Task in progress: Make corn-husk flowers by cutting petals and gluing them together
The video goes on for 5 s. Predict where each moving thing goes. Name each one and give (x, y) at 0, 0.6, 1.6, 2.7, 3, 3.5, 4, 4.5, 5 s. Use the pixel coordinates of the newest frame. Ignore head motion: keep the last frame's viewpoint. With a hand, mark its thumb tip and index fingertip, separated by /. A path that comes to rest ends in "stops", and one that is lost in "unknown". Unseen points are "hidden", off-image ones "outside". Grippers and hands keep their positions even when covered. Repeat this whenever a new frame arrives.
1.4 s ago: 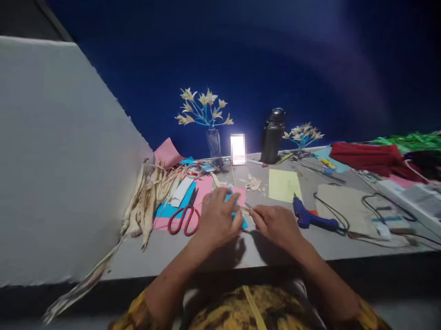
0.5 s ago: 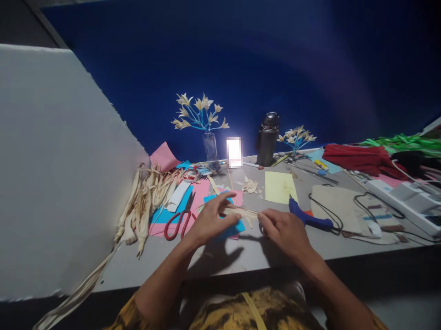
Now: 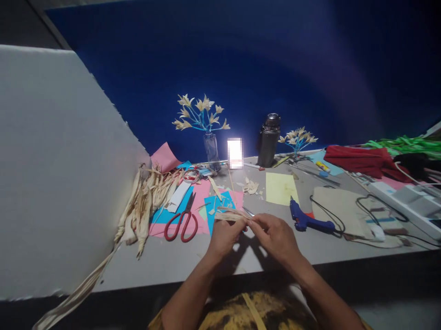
pale corn-husk strip: (233, 216) (233, 217) (241, 224) (240, 238) (237, 224) (206, 244) (217, 234) (243, 230) (241, 208)
left hand: (245, 219)/(247, 225) (218, 214)/(217, 212) (232, 221)/(234, 224) (236, 230)/(241, 226) (227, 216)/(233, 226) (205, 247)/(208, 252) (215, 240)/(209, 247) (242, 238)/(239, 242) (226, 227)/(229, 227)
right hand: (250, 221)/(251, 229) (248, 225)/(253, 239) (251, 229)/(260, 245) (243, 221)/(244, 234) (238, 228)/(243, 234) (230, 198)/(232, 203) (221, 209)/(218, 213) (244, 223)/(248, 230) (256, 210)/(255, 216)

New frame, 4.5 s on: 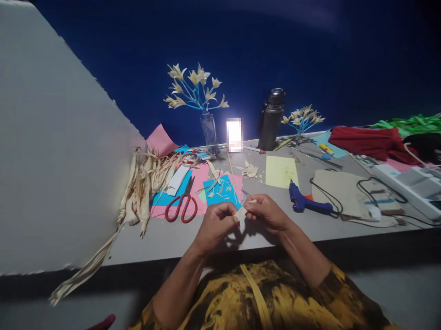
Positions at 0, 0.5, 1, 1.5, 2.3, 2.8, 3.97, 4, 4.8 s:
black-handled scissors: (247, 193) (247, 193) (247, 193) (247, 193) (255, 207) (243, 216) (247, 217) (248, 217) (265, 199)
pale corn-husk strip: (241, 213) (239, 191) (233, 206) (238, 209) (228, 209) (234, 212) (230, 211) (230, 211) (236, 215)
left hand: (239, 220)/(236, 224) (224, 210)/(227, 210) (239, 208)/(235, 215) (243, 212)/(240, 216) (228, 205)/(226, 211) (236, 207)/(235, 212) (233, 212)/(230, 218) (232, 212)/(229, 218) (230, 216)/(231, 217)
right hand: (243, 206)/(246, 213) (255, 193)/(253, 199) (242, 217)/(243, 223) (252, 215)/(249, 220) (255, 213)/(257, 222) (241, 225)/(244, 239) (242, 227)/(249, 242) (244, 226)/(248, 241) (256, 213)/(250, 216)

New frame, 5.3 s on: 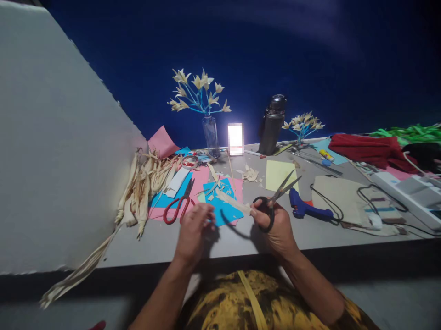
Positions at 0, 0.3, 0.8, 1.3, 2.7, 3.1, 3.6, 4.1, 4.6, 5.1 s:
black-handled scissors: (271, 200) (255, 211) (251, 236) (251, 235) (252, 237) (252, 238) (252, 238) (260, 221) (270, 200) (276, 191)
pale corn-husk strip: (234, 203) (223, 202) (220, 196) (220, 194) (219, 194) (219, 195) (222, 198) (223, 201) (241, 211) (229, 209)
left hand: (210, 202)/(213, 208) (228, 198)/(229, 202) (227, 193)/(228, 197) (227, 194)/(228, 199) (229, 194)/(228, 197) (228, 196)/(228, 198) (232, 200)/(232, 204) (232, 201)/(230, 207) (235, 211)/(233, 216) (219, 211)/(212, 216)
right hand: (250, 208)/(255, 207) (242, 225)/(245, 225) (248, 253)/(254, 258) (246, 254)/(256, 259) (246, 256)/(260, 260) (245, 256)/(263, 262) (245, 258)/(261, 262) (246, 235)/(252, 238) (249, 209)/(253, 205) (261, 205)/(263, 202)

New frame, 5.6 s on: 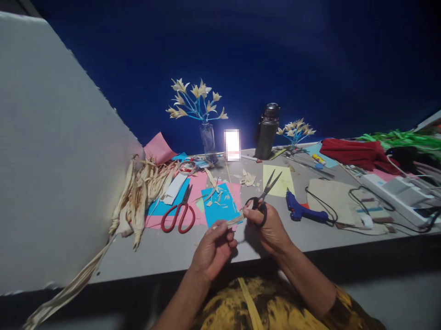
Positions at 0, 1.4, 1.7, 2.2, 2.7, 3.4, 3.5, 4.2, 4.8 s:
black-handled scissors: (260, 200) (246, 232) (244, 229) (243, 227) (246, 231) (245, 234) (248, 233) (269, 202) (249, 226)
pale corn-husk strip: (234, 222) (236, 200) (238, 203) (230, 205) (231, 207) (230, 206) (230, 204) (246, 213) (243, 208)
left hand: (227, 223)/(224, 227) (231, 200)/(224, 205) (239, 203)/(231, 210) (238, 204)/(232, 211) (237, 206)/(232, 212) (237, 206)/(232, 213) (235, 204)/(230, 210) (248, 217)/(242, 221) (248, 213)/(240, 218)
right hand: (243, 212)/(248, 211) (240, 243)/(242, 258) (239, 236)/(239, 250) (234, 232)/(243, 255) (236, 240)/(247, 256) (236, 245)/(249, 260) (238, 242)/(247, 259) (252, 212)/(255, 216) (239, 234)/(249, 247)

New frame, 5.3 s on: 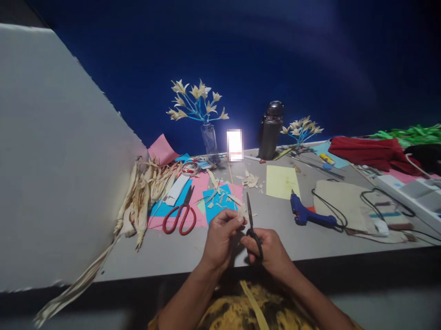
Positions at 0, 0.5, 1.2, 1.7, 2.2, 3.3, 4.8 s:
black-handled scissors: (252, 232) (277, 210) (275, 204) (275, 203) (253, 228) (272, 208) (272, 209)
pale corn-husk strip: (242, 215) (250, 221) (248, 212) (247, 209) (244, 208) (255, 225) (257, 229)
left hand: (245, 218)/(239, 222) (247, 227)/(243, 228) (241, 211)/(233, 215) (239, 206)/(233, 212) (254, 208)/(256, 212) (261, 225)/(255, 232) (260, 231)/(256, 237)
right hand: (239, 239)/(250, 254) (256, 221)/(260, 219) (256, 212)/(261, 213) (255, 211)/(260, 211) (258, 217)/(251, 218) (255, 223)/(259, 216) (258, 225)/(260, 223)

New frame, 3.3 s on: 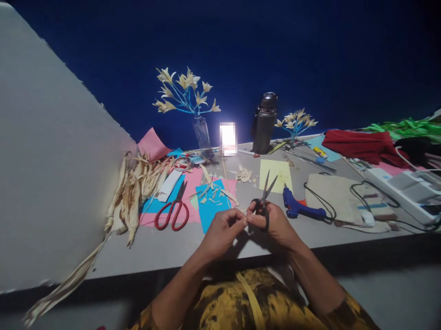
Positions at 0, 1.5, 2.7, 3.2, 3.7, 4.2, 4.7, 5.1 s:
black-handled scissors: (263, 203) (263, 204) (253, 214) (245, 215) (223, 211) (177, 195) (233, 220) (254, 203)
left hand: (251, 220)/(246, 227) (250, 226)/(246, 232) (254, 213)/(261, 211) (246, 218)/(252, 218) (225, 211)/(235, 215) (187, 194)/(190, 200) (229, 211)/(232, 207) (225, 188)/(222, 186)
right hand: (246, 218)/(250, 211) (248, 221)/(251, 218) (256, 223)/(251, 227) (249, 227)/(246, 232) (238, 234)/(231, 223) (250, 232)/(244, 231) (233, 227)/(234, 227) (249, 213)/(249, 215)

